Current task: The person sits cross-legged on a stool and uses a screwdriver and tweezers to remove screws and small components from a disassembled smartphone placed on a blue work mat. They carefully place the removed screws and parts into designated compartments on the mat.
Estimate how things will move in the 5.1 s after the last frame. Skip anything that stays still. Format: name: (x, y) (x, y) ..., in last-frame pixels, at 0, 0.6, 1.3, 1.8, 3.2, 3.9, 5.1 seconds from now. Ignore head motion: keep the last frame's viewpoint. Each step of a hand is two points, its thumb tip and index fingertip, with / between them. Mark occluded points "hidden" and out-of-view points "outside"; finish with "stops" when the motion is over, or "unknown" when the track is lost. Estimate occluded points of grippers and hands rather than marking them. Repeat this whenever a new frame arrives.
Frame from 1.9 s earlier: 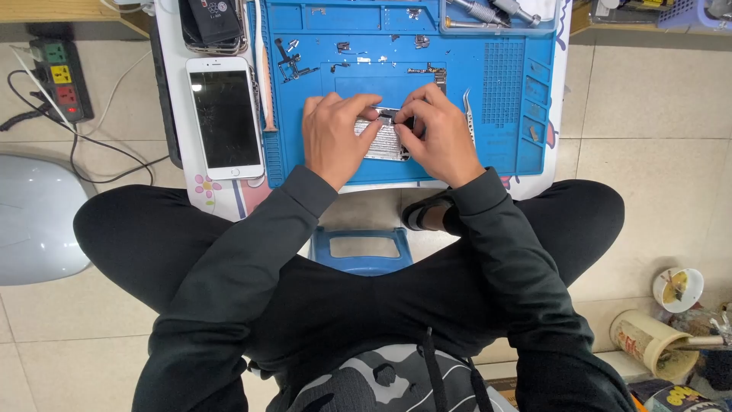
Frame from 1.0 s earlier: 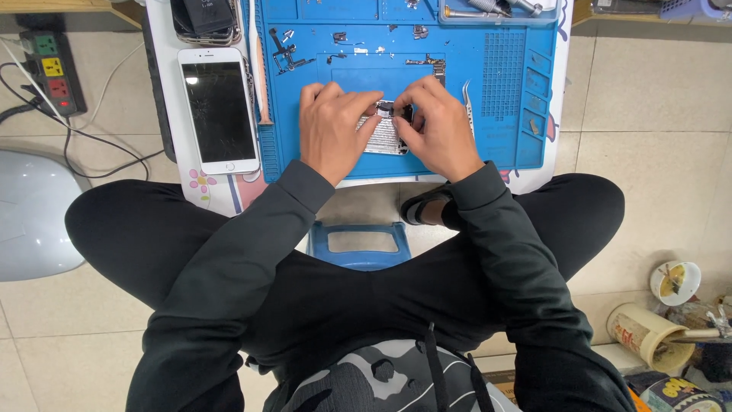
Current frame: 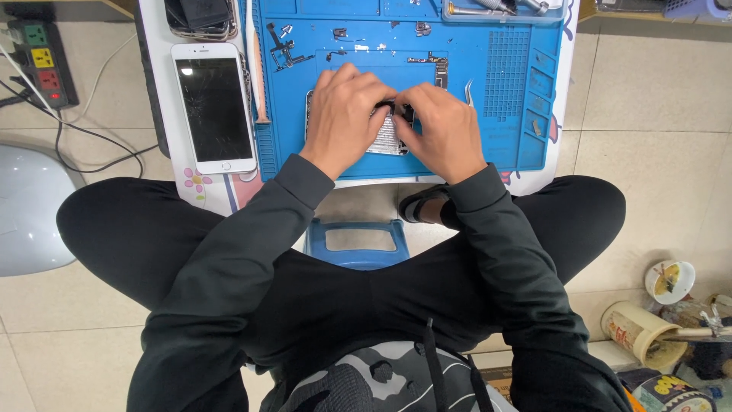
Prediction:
curved metal tweezers: (469, 98) (469, 98) (469, 98) (469, 98) (469, 98) (469, 98) (518, 86)
left hand: (387, 103)/(392, 95) (381, 118)/(377, 117) (379, 111)/(380, 113) (381, 109)/(371, 112) (384, 111)/(377, 111) stops
right hand: (401, 111)/(402, 108) (401, 109)/(402, 110) (399, 112)/(393, 112) (400, 108)/(399, 115) (400, 110)/(401, 108) (409, 109)/(409, 104) (499, 88)/(496, 79)

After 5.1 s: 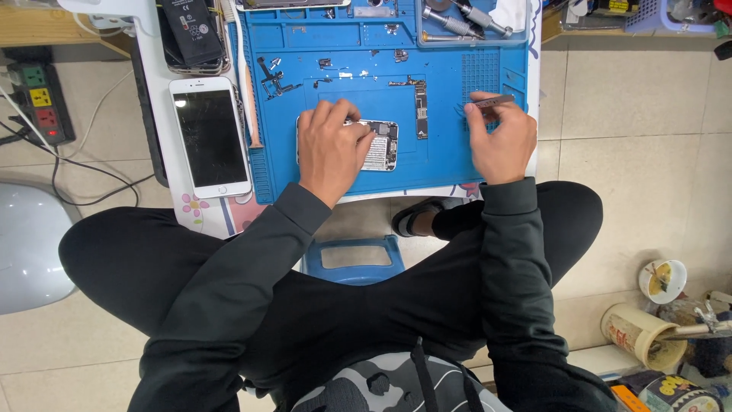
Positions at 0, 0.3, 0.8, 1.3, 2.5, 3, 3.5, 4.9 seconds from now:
curved metal tweezers: (488, 103) (477, 90) (472, 86) (479, 91) (417, 123) (419, 122) (418, 155) (418, 131)
right hand: (474, 105)/(471, 98) (461, 84)/(459, 78) (454, 80)/(454, 77) (457, 84)/(452, 83) (397, 126)/(390, 127) (397, 125)/(391, 127) (399, 143)/(392, 145) (402, 134)/(394, 133)

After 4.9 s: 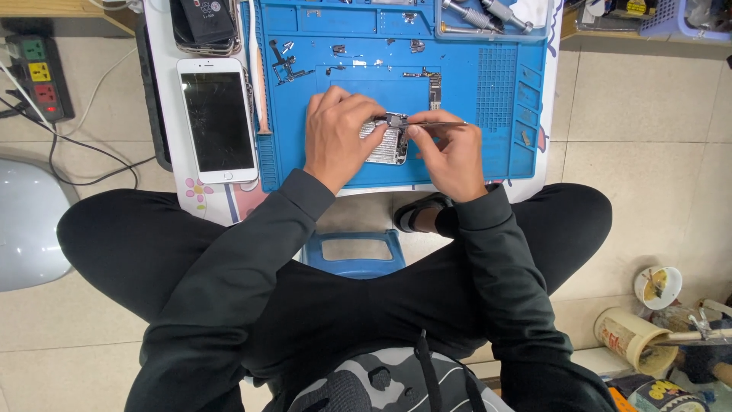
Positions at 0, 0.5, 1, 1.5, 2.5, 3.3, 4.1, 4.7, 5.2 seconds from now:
left hand: (383, 124)/(383, 115) (379, 125)/(381, 117) (382, 125)/(375, 129) (388, 145)/(380, 134) (390, 155)/(388, 134) stops

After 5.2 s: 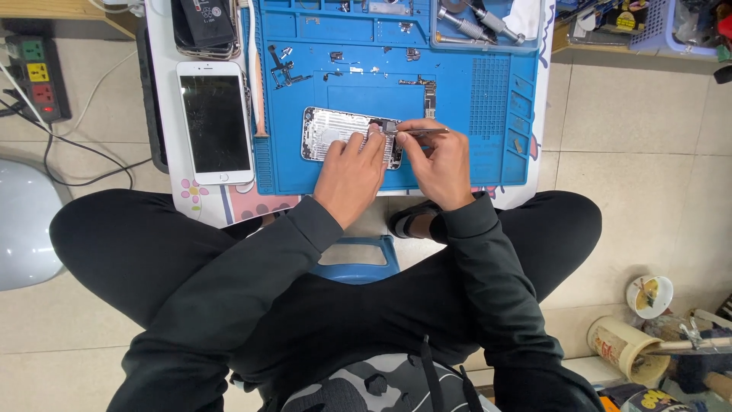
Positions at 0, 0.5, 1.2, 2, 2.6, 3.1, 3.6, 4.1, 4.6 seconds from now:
curved metal tweezers: (419, 133) (420, 130) (425, 128) (424, 128) (423, 130) (431, 124) (495, 149) (474, 160) (484, 142)
left hand: (386, 164)/(382, 139) (386, 164)/(382, 138) (386, 165)/(383, 138) (385, 164)/(383, 137) (385, 164)/(383, 137) (385, 165)/(382, 139) (383, 167)/(382, 138) (388, 160)/(384, 131) (389, 158)/(383, 118)
right hand: (404, 134)/(398, 128) (406, 134)/(398, 130) (405, 134)/(397, 129) (405, 135)/(398, 130) (406, 134)/(399, 130) (411, 131)/(405, 124) (482, 152)/(479, 143) (485, 150)/(475, 135) (492, 23)/(504, 18)

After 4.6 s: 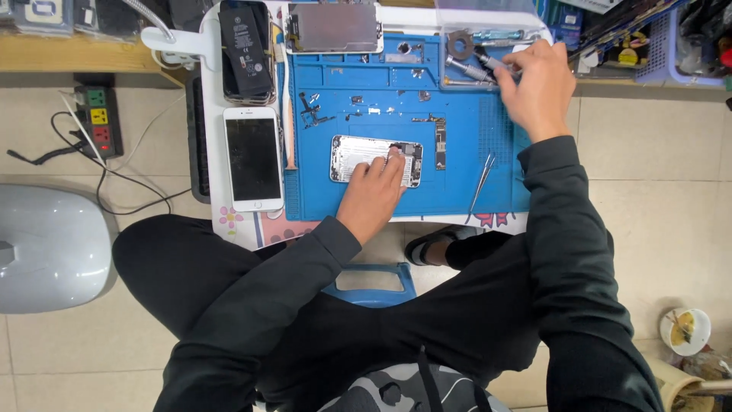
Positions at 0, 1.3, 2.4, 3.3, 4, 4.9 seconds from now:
silver precision screwdriver: (501, 69) (455, 132) (427, 137) (420, 142) (409, 148) (402, 148)
left hand: (406, 186)/(399, 150) (406, 186)/(402, 158) (407, 186)/(402, 158) (407, 187)/(401, 163) stops
right hand: (497, 66)/(507, 61) (449, 129)/(443, 130) (417, 141)/(416, 139) (407, 145)/(410, 141) (400, 146)/(409, 144) (401, 140)/(399, 135)

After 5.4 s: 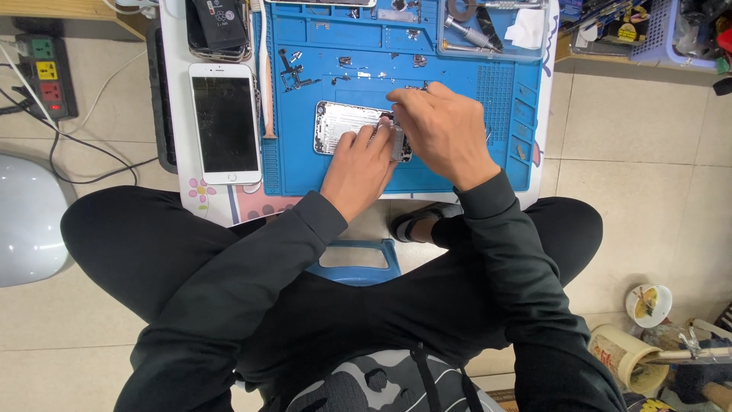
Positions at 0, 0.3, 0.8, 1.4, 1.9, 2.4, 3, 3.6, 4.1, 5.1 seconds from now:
silver precision screwdriver: (397, 116) (399, 114) (399, 114) (420, 112) (414, 118) (382, 125) (389, 126) (396, 127) (396, 125) (391, 122)
left hand: (396, 162)/(392, 133) (396, 161)/(390, 123) (396, 161)/(391, 132) (395, 161)/(392, 130) (390, 161)/(377, 135) (387, 162)/(374, 139) (376, 151)/(368, 139) (376, 129)/(373, 126) (379, 124)/(374, 128) (379, 122)/(371, 123)
right hand: (400, 102)/(393, 99) (405, 100)/(396, 99) (398, 104)/(393, 95) (412, 106)/(411, 108) (406, 113)/(404, 109) (390, 123)/(390, 120) (388, 121)/(381, 120) (400, 128)/(396, 120) (397, 124)/(395, 120) (388, 121)/(393, 116)

